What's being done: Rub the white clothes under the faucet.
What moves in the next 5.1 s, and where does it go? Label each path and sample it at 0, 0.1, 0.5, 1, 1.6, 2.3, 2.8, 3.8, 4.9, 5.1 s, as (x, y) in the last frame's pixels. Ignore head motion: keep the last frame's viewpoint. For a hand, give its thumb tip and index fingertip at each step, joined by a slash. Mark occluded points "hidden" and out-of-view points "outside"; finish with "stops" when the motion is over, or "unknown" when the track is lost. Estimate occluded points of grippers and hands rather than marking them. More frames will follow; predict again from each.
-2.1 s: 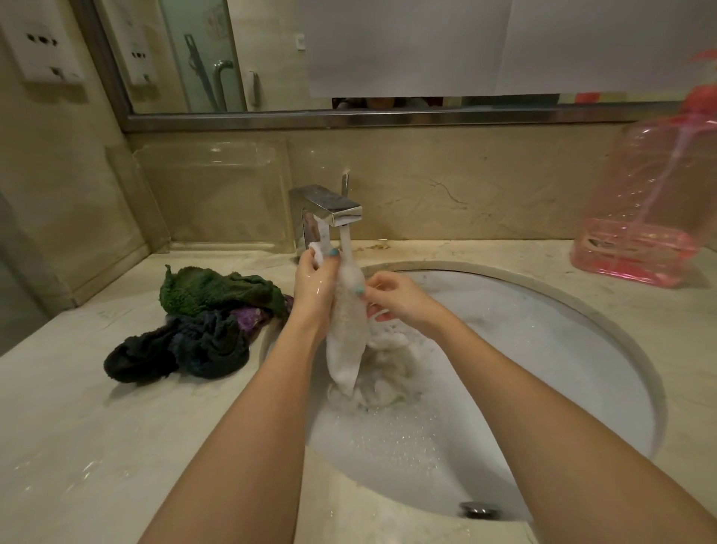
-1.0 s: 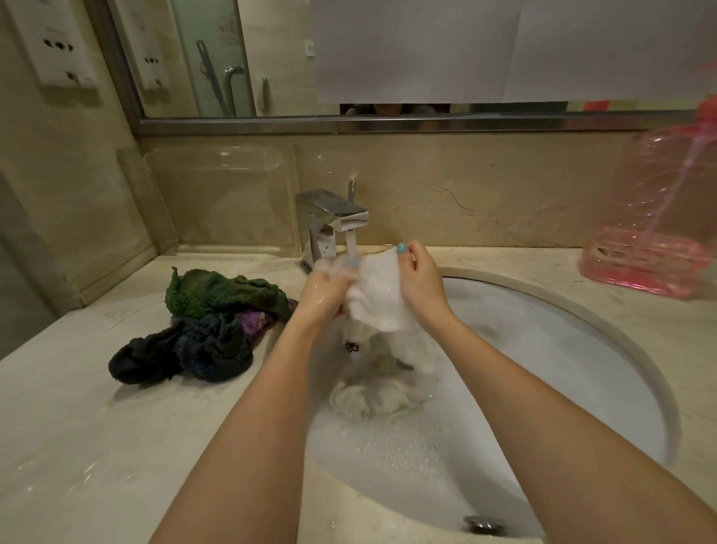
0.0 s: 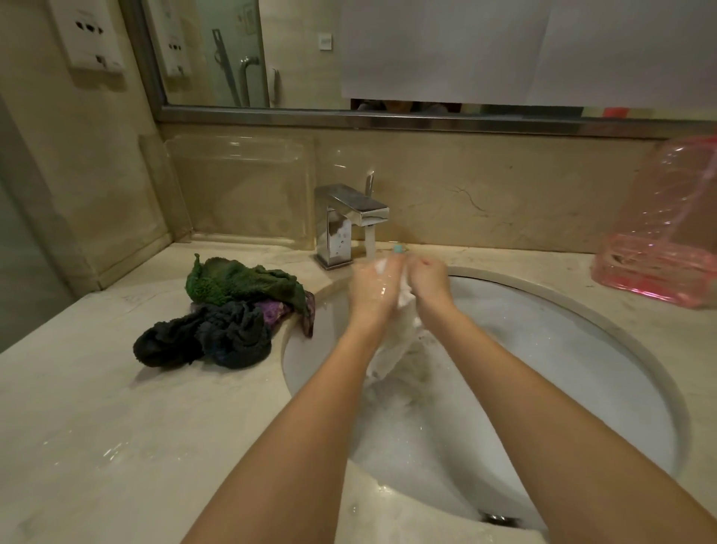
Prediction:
white cloth with flower emblem: (399, 317) (409, 324) (398, 310) (378, 312) (372, 333) (408, 335) (404, 331) (373, 312) (392, 306) (373, 304)
left hand: (394, 251)/(396, 279) (400, 259)/(403, 286) (398, 280)/(367, 271) (343, 254)/(352, 266) (357, 260)/(367, 273) (395, 255)/(406, 282) (398, 252)/(403, 278) (340, 247)/(349, 253) (384, 267)/(388, 278) (351, 236)/(366, 247)
right hand: (410, 262)/(408, 273) (427, 258)/(426, 279) (412, 249)/(407, 251) (384, 254)/(385, 269) (371, 258)/(375, 278) (412, 258)/(410, 273) (422, 253)/(425, 269) (383, 309)/(379, 309) (407, 239)/(402, 258) (388, 300)/(392, 308)

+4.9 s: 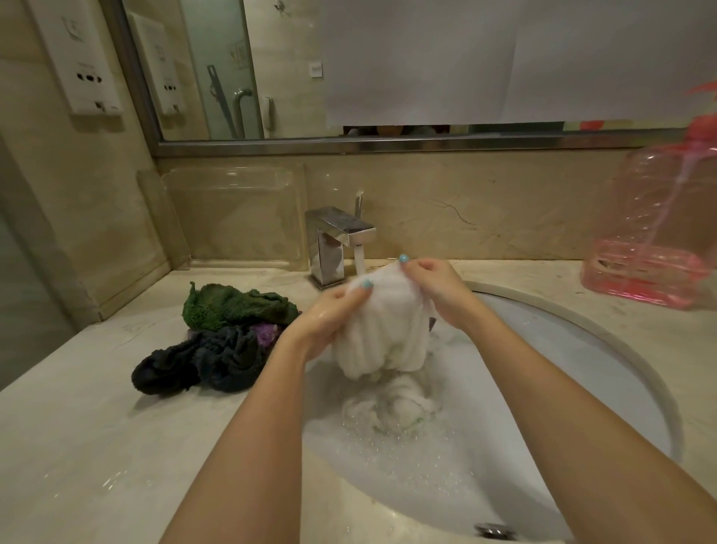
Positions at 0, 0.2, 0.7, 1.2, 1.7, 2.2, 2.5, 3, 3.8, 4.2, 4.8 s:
white cloth with flower emblem: (384, 322) (366, 322) (366, 342) (358, 347) (382, 322) (387, 333) (364, 351) (367, 356) (372, 346) (386, 340) (385, 346)
left hand: (374, 284)/(379, 295) (341, 256)/(357, 266) (342, 273)/(356, 282) (342, 271)/(355, 287) (339, 278)/(354, 280) (386, 276)/(388, 284) (351, 270)/(360, 277) (357, 285)/(361, 291) (322, 266)/(335, 269) (388, 269)/(378, 287) (373, 267)/(374, 288)
right hand: (396, 256)/(393, 275) (381, 317)/(387, 324) (346, 274)/(339, 296) (349, 276)/(356, 297) (424, 250)/(422, 272) (403, 252)/(400, 273) (359, 268)/(364, 299) (363, 276)/(358, 295) (369, 307)/(380, 323) (389, 245)/(386, 276) (393, 264)/(380, 279)

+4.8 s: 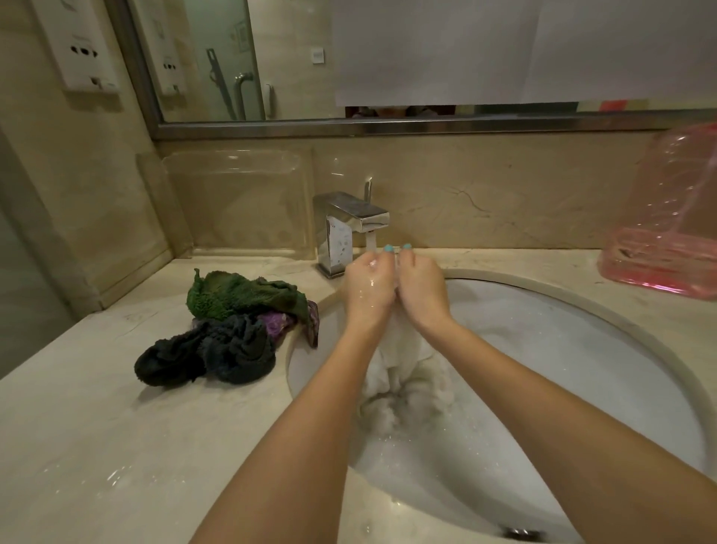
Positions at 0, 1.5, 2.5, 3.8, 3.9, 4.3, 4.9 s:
white cloth with flower emblem: (398, 337) (413, 313) (408, 340) (393, 327) (392, 323) (406, 343) (399, 336)
left hand: (385, 254)/(387, 276) (382, 264)/(390, 267) (397, 268)/(397, 280) (359, 247)/(368, 261) (352, 244)/(360, 254) (406, 263)/(417, 276) (383, 249)/(396, 272)
right hand: (406, 251)/(392, 267) (430, 235)/(404, 254) (417, 248)/(398, 272) (406, 279)/(395, 290) (408, 261)/(390, 271) (401, 256)/(390, 275) (399, 254)/(391, 278)

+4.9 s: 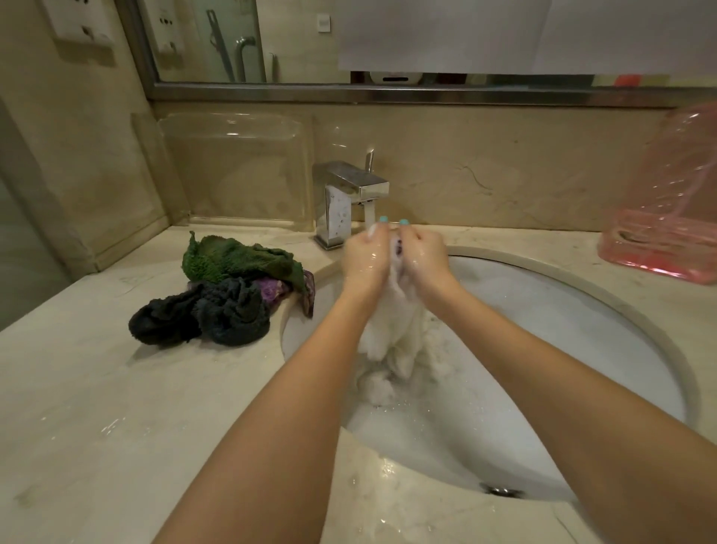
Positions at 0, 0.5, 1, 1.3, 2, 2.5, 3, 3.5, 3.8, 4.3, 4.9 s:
white cloth with flower emblem: (394, 308) (396, 299) (388, 318) (406, 281) (393, 278) (371, 289) (381, 297) (396, 294) (391, 299) (389, 305) (412, 299)
left hand: (382, 220)/(394, 244) (385, 228)/(391, 239) (362, 223)/(379, 234) (409, 226)/(405, 242) (373, 220)/(374, 228) (331, 230)/(336, 236) (366, 240)/(377, 243) (387, 217)/(385, 236) (368, 218)/(371, 230) (364, 227)/(377, 236) (407, 226)/(408, 251)
right hand: (398, 226)/(388, 250) (439, 217)/(432, 251) (357, 256)/(369, 269) (418, 200)/(414, 209) (416, 248)/(410, 257) (368, 250)/(375, 256) (376, 234)/(389, 253) (405, 248)/(386, 268) (385, 267)/(372, 274) (378, 224)/(382, 252) (421, 246)/(424, 262)

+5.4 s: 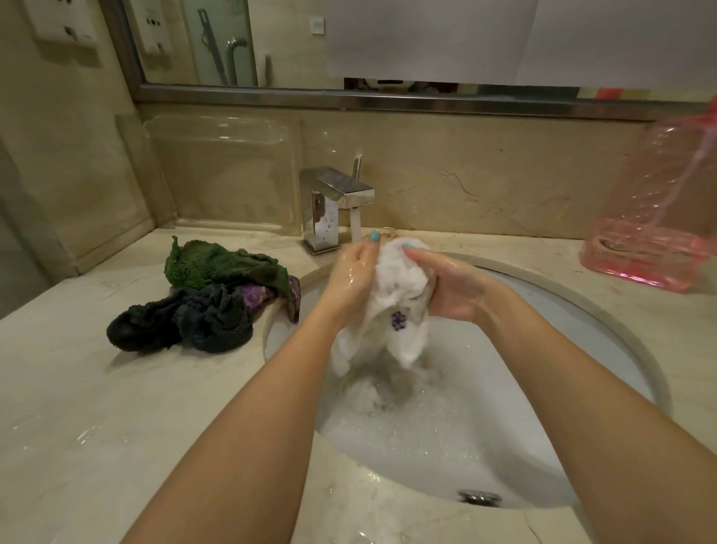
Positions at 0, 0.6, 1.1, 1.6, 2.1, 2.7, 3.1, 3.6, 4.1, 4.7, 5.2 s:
white cloth with flower emblem: (394, 301) (441, 257) (404, 263) (378, 275) (370, 285) (397, 280) (382, 274) (366, 295) (368, 288) (377, 282) (390, 294)
left hand: (377, 229)/(381, 261) (416, 287)/(412, 294) (354, 229)/(369, 239) (342, 242)/(344, 234) (340, 236)/(357, 250) (337, 244)/(349, 260) (332, 233)/(361, 250) (333, 233)/(348, 237) (350, 233)/(366, 251) (360, 227)/(382, 249) (395, 273)/(393, 277)
right hand: (399, 252)/(380, 268) (488, 197)/(464, 208) (428, 221)/(408, 234) (378, 233)/(368, 252) (373, 258)/(370, 281) (425, 220)/(413, 243) (405, 208)/(398, 224) (358, 244)/(344, 262) (376, 234)/(364, 264) (391, 218)/(382, 253) (431, 213)/(422, 254)

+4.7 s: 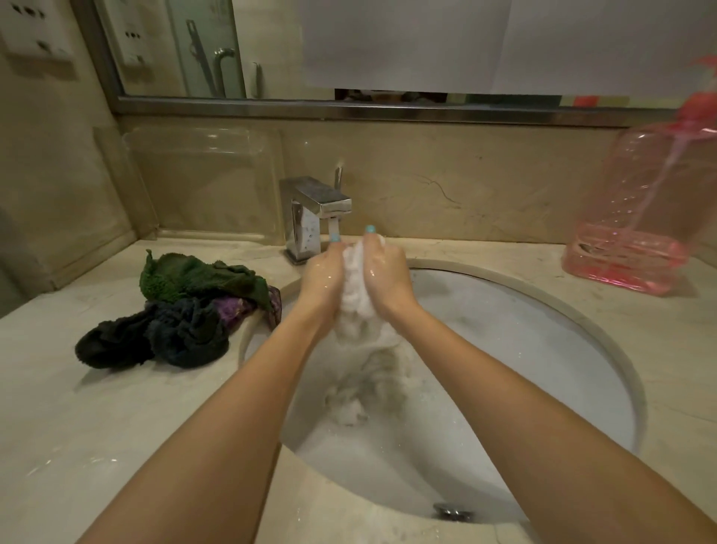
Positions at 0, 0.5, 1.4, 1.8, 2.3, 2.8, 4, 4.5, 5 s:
white cloth with flower emblem: (356, 292) (371, 304) (355, 274) (345, 291) (328, 299) (364, 290) (350, 292) (340, 290) (351, 295)
left hand: (338, 237)/(362, 259) (374, 283)/(373, 286) (310, 232)/(317, 232) (323, 234)/(343, 255) (307, 243)/(325, 266) (351, 265)/(360, 280) (344, 267)/(355, 271) (335, 264)/(346, 265) (325, 241)/(338, 246)
right hand: (370, 227)/(360, 263) (410, 221)/(402, 262) (392, 254)/(374, 259) (349, 252)/(344, 276) (327, 263)/(336, 286) (374, 235)/(373, 249) (361, 257)/(359, 272) (350, 259)/(352, 275) (357, 261)/(352, 286)

